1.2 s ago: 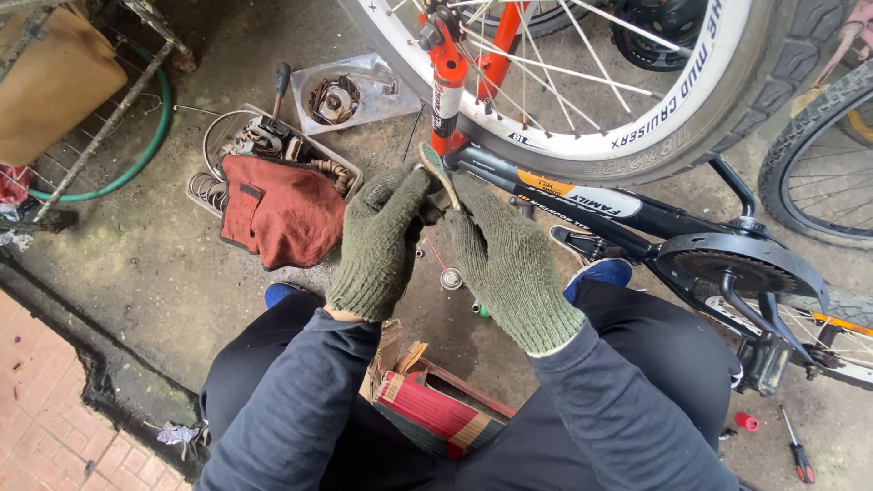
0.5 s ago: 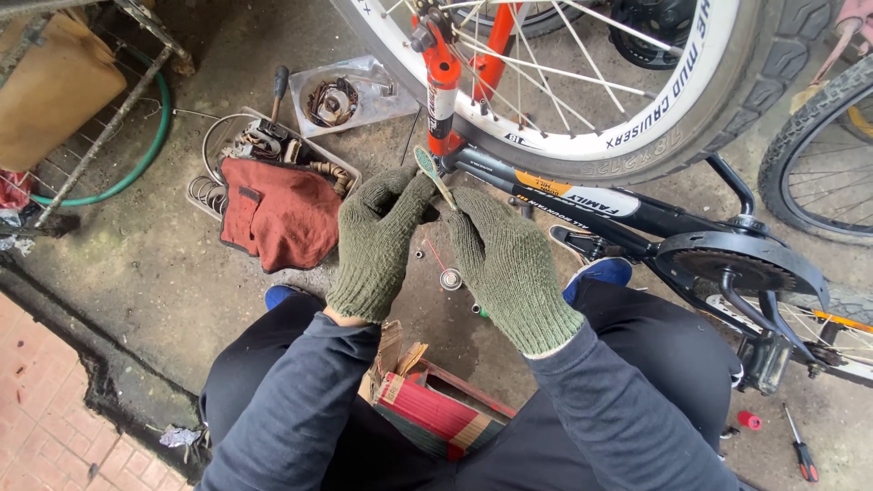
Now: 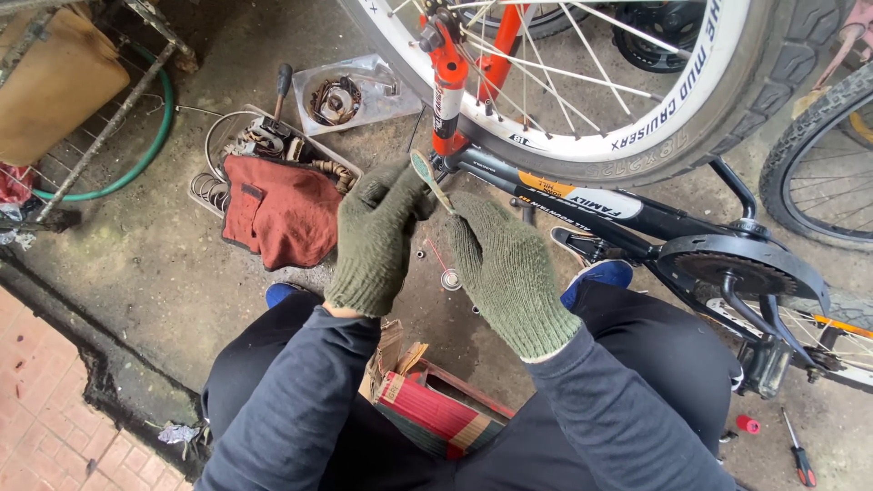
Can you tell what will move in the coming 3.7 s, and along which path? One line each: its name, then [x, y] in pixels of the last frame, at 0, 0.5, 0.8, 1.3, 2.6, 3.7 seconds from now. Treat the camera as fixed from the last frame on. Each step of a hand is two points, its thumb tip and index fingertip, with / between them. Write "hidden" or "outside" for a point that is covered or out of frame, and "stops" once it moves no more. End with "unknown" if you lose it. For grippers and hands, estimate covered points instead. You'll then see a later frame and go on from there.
left hand: [434, 167]/[432, 172] [413, 163]/[412, 161] [419, 164]/[423, 162] [423, 168]/[428, 173] stops
right hand: [465, 226]/[463, 198] [450, 231]/[455, 210] [452, 231]/[453, 208] [455, 239]/[459, 211] [451, 237]/[451, 211] [451, 241]/[447, 213]

